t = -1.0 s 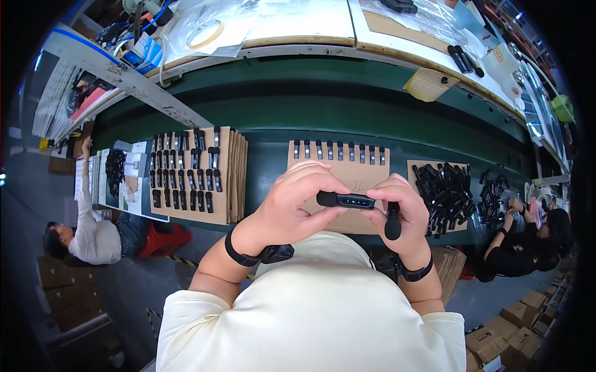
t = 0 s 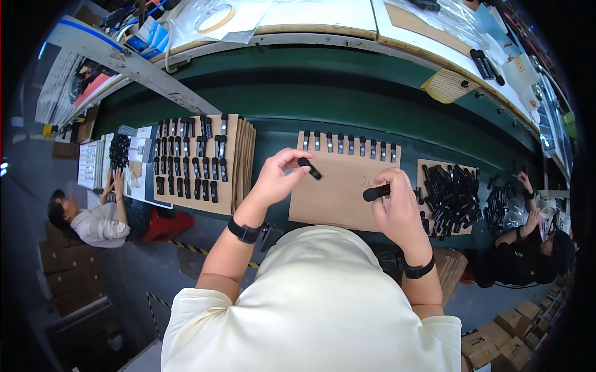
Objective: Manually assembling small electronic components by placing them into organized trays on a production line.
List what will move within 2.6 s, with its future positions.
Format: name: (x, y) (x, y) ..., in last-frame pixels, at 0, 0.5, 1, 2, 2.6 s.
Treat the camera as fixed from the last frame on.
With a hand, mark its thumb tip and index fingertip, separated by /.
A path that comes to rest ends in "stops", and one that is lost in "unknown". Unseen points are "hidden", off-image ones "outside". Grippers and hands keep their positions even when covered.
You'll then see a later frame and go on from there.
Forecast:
small black clip-on microphone: (310, 168) (303, 166) (305, 163) (306, 153) hidden
small black clip-on microphone: (377, 193) (377, 185) (375, 187) (369, 193) (371, 209)
left hand: (310, 171)/(309, 159) (304, 163)/(301, 158) (305, 159)/(301, 156) (352, 202)/(360, 181) (353, 213)/(363, 196)
right hand: (376, 195)/(380, 180) (381, 194)/(383, 182) (380, 194)/(383, 184) (373, 198)/(380, 182) (380, 217)/(384, 197)

